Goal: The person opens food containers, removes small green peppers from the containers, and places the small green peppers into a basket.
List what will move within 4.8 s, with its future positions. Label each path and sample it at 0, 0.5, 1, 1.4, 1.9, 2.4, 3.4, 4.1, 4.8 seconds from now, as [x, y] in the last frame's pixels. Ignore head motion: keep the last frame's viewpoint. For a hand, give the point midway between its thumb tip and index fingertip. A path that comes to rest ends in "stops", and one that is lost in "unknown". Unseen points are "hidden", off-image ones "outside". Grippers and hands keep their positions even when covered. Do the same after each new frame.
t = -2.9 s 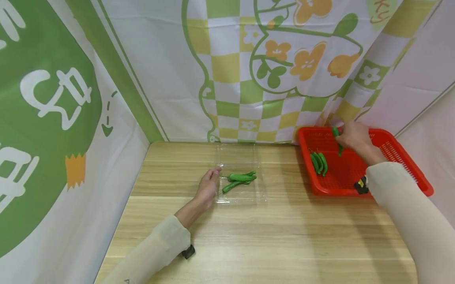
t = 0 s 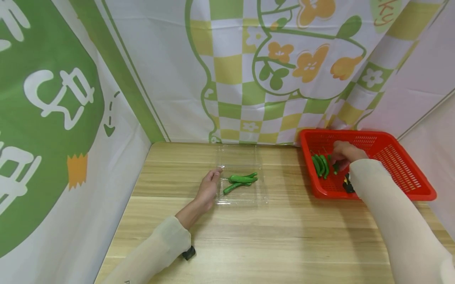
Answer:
right hand: [324, 161] [324, 160] [324, 156] [320, 151] [313, 143] [293, 145] [248, 168] [233, 182] [230, 188]

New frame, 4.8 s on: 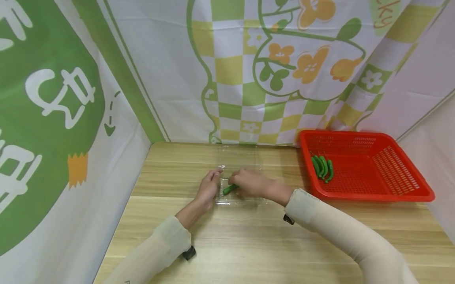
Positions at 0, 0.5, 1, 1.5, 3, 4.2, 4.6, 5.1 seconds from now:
small green pepper: [232, 189] [232, 191] [233, 194] [232, 192] [246, 175] [271, 155] [287, 143] [304, 133]
right hand: [229, 189] [227, 191] [228, 193] [228, 192] [241, 180] [266, 158] [284, 148] [298, 140]

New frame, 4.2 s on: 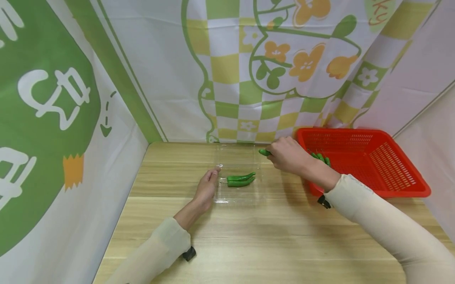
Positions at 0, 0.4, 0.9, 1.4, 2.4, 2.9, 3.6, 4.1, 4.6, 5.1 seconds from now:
small green pepper: [268, 154] [284, 141] [301, 131] [316, 130] [335, 136] [340, 143] [342, 153] [340, 158] [336, 161] [331, 166]
right hand: [263, 156] [281, 146] [295, 138] [306, 132] [329, 134] [333, 142] [333, 152] [330, 157] [327, 160] [324, 160]

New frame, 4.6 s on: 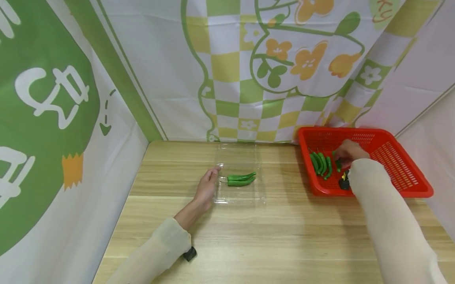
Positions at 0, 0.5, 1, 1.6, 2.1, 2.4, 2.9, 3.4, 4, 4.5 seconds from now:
right hand: [328, 160] [325, 160] [327, 155] [325, 146] [315, 136] [306, 135] [284, 134] [263, 148] [245, 164] [236, 172]

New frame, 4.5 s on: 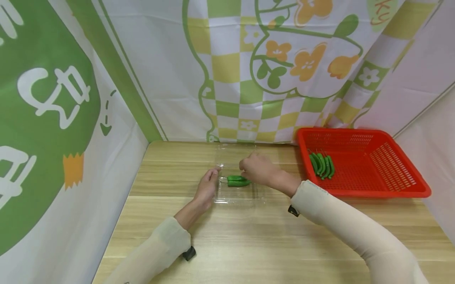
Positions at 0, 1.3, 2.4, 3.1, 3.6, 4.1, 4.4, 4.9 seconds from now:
small green pepper: [239, 178] [236, 178] [235, 180] [240, 172] [242, 167] [251, 158] [256, 153] [269, 147]
right hand: [236, 172] [235, 177] [236, 180] [240, 175] [240, 172] [248, 164] [254, 160] [267, 154]

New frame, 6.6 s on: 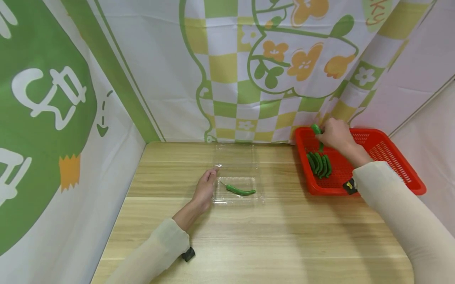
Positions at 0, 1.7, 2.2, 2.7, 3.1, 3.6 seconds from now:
small green pepper: [319, 136] hidden [335, 159] [337, 165] stops

